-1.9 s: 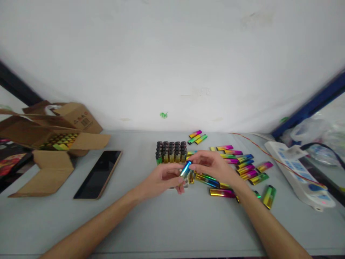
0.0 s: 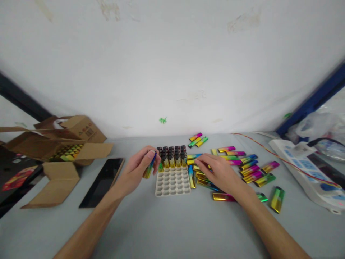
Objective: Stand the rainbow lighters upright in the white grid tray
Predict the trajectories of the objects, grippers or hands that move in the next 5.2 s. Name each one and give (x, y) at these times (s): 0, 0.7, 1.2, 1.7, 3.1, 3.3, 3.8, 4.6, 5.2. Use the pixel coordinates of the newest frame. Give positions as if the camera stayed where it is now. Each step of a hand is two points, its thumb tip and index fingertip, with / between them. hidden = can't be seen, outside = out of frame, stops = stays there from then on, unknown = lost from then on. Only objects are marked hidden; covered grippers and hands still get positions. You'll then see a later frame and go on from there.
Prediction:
blue-gold lighter: (150, 165) (165, 166) (165, 164) hidden (166, 164) stops
blue-gold lighter: hidden hidden hidden hidden (188, 173) (185, 183) (174, 178) (184, 201) (164, 200)
left hand: (155, 153)/(158, 161) (168, 165)/(169, 161) (168, 163)/(169, 161) (165, 163)/(169, 160) (181, 176)/(183, 176) (190, 185)/(191, 182) (182, 179)/(178, 178) (195, 204)/(185, 207) (162, 201)/(167, 200)
right hand: (197, 162)/(195, 166) (200, 158)/(199, 162) (214, 147)/(212, 152) (223, 142)/(221, 147) (192, 172)/(190, 168) (188, 180)/(186, 171) (201, 157)/(198, 151) (185, 165)/(181, 152) (166, 164)/(159, 150)

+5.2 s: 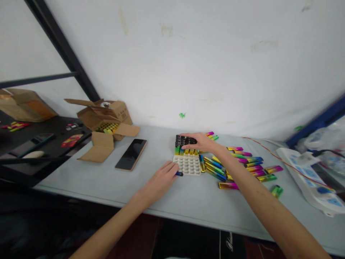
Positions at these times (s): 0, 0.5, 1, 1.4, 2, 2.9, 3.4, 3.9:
blue-gold lighter: (182, 150) (182, 150) (182, 150) (183, 146) (203, 134) hidden hidden hidden
blue-gold lighter: (178, 173) (176, 172) (173, 173) (175, 168) (184, 163) hidden hidden hidden
green-gold lighter: (219, 158) (219, 158) (219, 158) (219, 158) (219, 158) (223, 162) (225, 150) (189, 149)
left hand: (176, 174)/(181, 174) (174, 172)/(177, 174) (174, 175)/(176, 176) (179, 173)/(178, 171) (189, 164)/(193, 159) (224, 161)/(222, 159) (231, 155)/(229, 152) (197, 145)/(190, 154)
right hand: (183, 147)/(178, 136) (184, 142)/(179, 133) (183, 146)/(179, 135) (181, 152)/(179, 141) (205, 132)/(206, 129) (244, 158)/(245, 156) (255, 155)/(249, 153) (214, 142)/(209, 141)

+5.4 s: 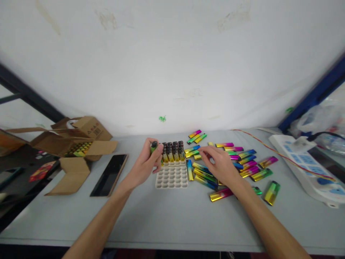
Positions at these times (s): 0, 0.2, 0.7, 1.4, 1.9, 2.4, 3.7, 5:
green-gold lighter: (154, 149) (154, 149) (163, 158) stops
green-gold lighter: (192, 153) (192, 153) (192, 153) (192, 153) (192, 153) (191, 152) (178, 160) (165, 157)
left hand: (163, 147)/(159, 151) (161, 147)/(156, 151) (167, 159)/(167, 155) (166, 159)/(167, 156) (170, 162)/(163, 137) (170, 165)/(165, 142) (185, 160)/(184, 162) (174, 159)/(169, 160)
right hand: (202, 154)/(198, 153) (201, 155)/(197, 154) (200, 156)/(196, 155) (201, 154)/(197, 154) (208, 150)/(205, 148) (200, 153)/(197, 151) (206, 140)/(206, 140) (205, 147)/(203, 147)

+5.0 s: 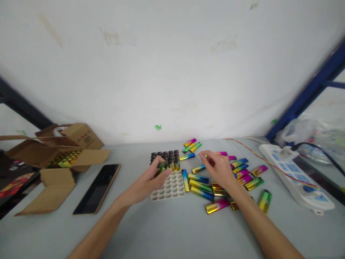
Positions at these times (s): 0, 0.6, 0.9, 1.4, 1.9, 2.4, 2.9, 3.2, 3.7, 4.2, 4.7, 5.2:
green-gold lighter: (196, 147) (196, 147) (196, 147) (196, 147) (196, 147) (196, 147) (194, 150) (195, 148) (184, 172) (174, 176) (166, 178) (165, 177)
left hand: (170, 169)/(165, 171) (167, 169)/(170, 164) (167, 172)/(168, 167) (168, 172)/(170, 168) (165, 168)/(168, 164) (157, 166)/(158, 170) (167, 178)/(160, 193) (168, 178)/(162, 194) (180, 182)/(178, 175) (181, 181)/(173, 181) (176, 172)/(167, 187) (174, 173)/(167, 186)
right hand: (201, 156)/(199, 157) (202, 156)/(200, 156) (205, 154)/(203, 155) (213, 149)/(212, 150) (207, 154)/(205, 153) (202, 147)/(194, 143) (196, 154)/(191, 150) (201, 150)/(195, 148) (186, 174)/(184, 166) (197, 154)/(195, 153) (195, 160)/(192, 161) (194, 160)/(192, 161)

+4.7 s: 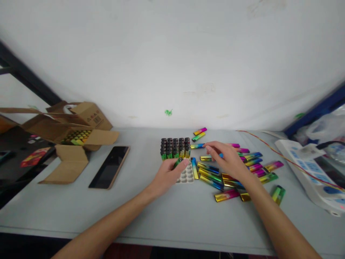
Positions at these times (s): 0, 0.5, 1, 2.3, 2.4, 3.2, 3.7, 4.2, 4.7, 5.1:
green-gold lighter: (177, 163) (176, 162) (176, 146) (185, 155) (184, 155) stops
green-gold lighter: (198, 137) (198, 137) (198, 137) (198, 137) (198, 137) (196, 137) (200, 139) (206, 145) (208, 143) (184, 163)
left hand: (189, 159)/(178, 172) (186, 160)/(176, 172) (182, 144)/(180, 150) (185, 154)/(187, 152) (184, 154)/(188, 152) (167, 157)/(164, 169) (167, 159)/(162, 173) (173, 159)/(168, 173) (182, 162)/(179, 173) (186, 158)/(190, 165)
right hand: (207, 148)/(204, 149) (207, 148)/(203, 149) (208, 150)/(202, 148) (207, 152)/(204, 152) (205, 155)/(204, 153) (202, 137)/(196, 134) (203, 142)/(199, 138) (209, 146)/(205, 145) (207, 142)/(207, 137) (185, 157)/(189, 155)

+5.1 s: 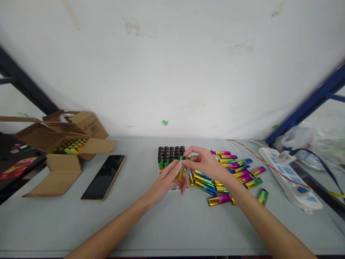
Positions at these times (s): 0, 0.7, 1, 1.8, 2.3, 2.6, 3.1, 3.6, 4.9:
green-gold lighter: (181, 170) (170, 169) (170, 169) (181, 153) (187, 160) (184, 162) stops
green-gold lighter: hidden hidden hidden hidden hidden hidden hidden (232, 165) (202, 168)
left hand: (183, 165)/(186, 172) (178, 165)/(171, 177) (178, 165)/(172, 176) (190, 151)/(187, 153) (188, 160)/(190, 157) (188, 163)/(190, 161) (185, 162)/(187, 160) (181, 167)/(185, 166) (190, 179)/(190, 170)
right hand: (182, 164)/(186, 162) (210, 152)/(207, 154) (208, 154)/(205, 157) (207, 155)/(204, 158) (206, 156)/(201, 156) (207, 156)/(203, 155) (216, 150)/(211, 150) (234, 145)/(230, 144) (208, 170)/(204, 165)

